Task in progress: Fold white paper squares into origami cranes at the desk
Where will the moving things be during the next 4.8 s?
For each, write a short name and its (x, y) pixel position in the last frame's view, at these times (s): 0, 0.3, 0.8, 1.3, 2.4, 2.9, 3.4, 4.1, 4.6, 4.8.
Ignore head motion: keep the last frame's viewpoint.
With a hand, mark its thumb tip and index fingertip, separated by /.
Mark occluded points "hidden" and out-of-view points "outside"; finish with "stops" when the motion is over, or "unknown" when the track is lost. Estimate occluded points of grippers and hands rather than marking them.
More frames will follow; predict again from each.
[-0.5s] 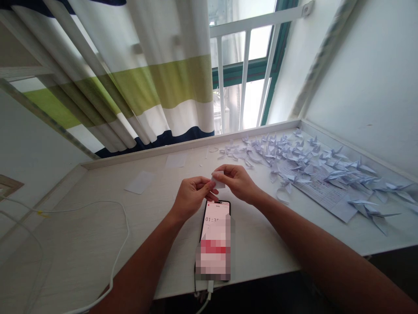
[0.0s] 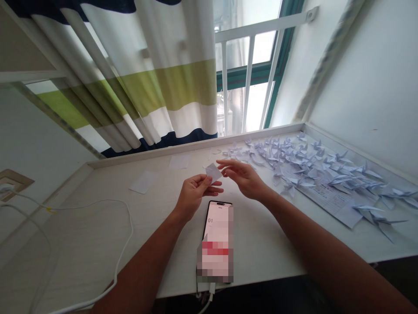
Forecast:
small folded white paper: (214, 172) (211, 173) (210, 179) (212, 180) (212, 179) (213, 179) (214, 175) (213, 177) (219, 180) (219, 181)
left hand: (214, 175)/(216, 179) (211, 174)/(215, 176) (210, 173)/(213, 178) (213, 174)/(217, 179) (216, 175)/(216, 178) (215, 176)/(216, 180) (220, 177)/(221, 178) (217, 178)/(217, 186) (219, 178)/(222, 186) (212, 172)/(222, 186)
right hand: (223, 170)/(215, 163) (220, 179)/(210, 178) (216, 186)/(211, 182) (213, 179)/(215, 179) (212, 178)/(216, 178) (213, 177)/(216, 177) (214, 175)/(217, 175) (213, 176)/(216, 166) (216, 172)/(218, 178) (217, 171)/(220, 177)

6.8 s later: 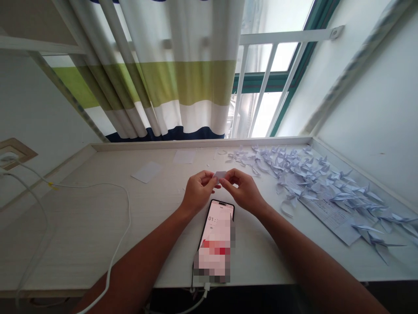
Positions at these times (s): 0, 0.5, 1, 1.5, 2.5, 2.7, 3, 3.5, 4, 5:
small folded white paper: (219, 176) (220, 181) (220, 184) (222, 182) (221, 183) (221, 184) (222, 186) (222, 184) (223, 185) (224, 187)
right hand: (220, 180)/(224, 183) (222, 179)/(222, 175) (220, 177)/(221, 178) (222, 178)/(224, 176) (222, 177)/(221, 173) (223, 178)/(221, 180) (223, 178)/(221, 179) (223, 179)/(223, 176) (222, 180)/(222, 180) (222, 178)/(224, 186)

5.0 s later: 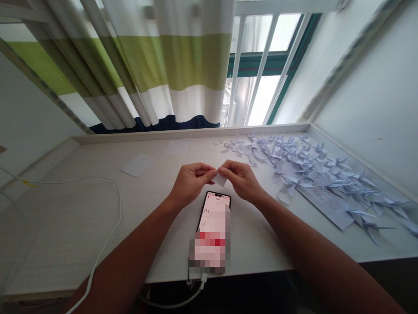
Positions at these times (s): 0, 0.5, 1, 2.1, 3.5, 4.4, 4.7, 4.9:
small folded white paper: (220, 178) (215, 176) (219, 176) (212, 169) (216, 173) (210, 171) stops
left hand: (221, 171)/(217, 172) (214, 162)/(217, 171) (219, 171)/(215, 166) (217, 167)/(217, 174) (218, 166)/(217, 168) (208, 170)/(209, 172) (209, 173)/(208, 168) (209, 173)/(212, 165)
right hand: (218, 169)/(220, 177) (220, 167)/(218, 174) (218, 167)/(216, 174) (219, 179)/(210, 178) (219, 168)/(218, 170) (216, 170)/(211, 167) (215, 182)/(210, 180) (217, 182)/(212, 181)

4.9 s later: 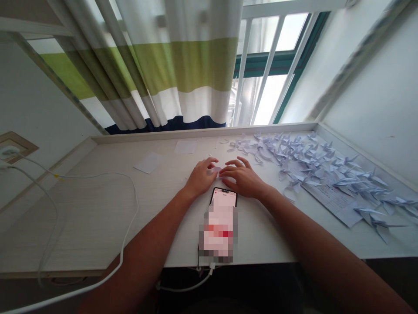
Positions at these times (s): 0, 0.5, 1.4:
left hand: (216, 171)/(219, 163) (213, 177)/(215, 176) (210, 174)/(210, 174)

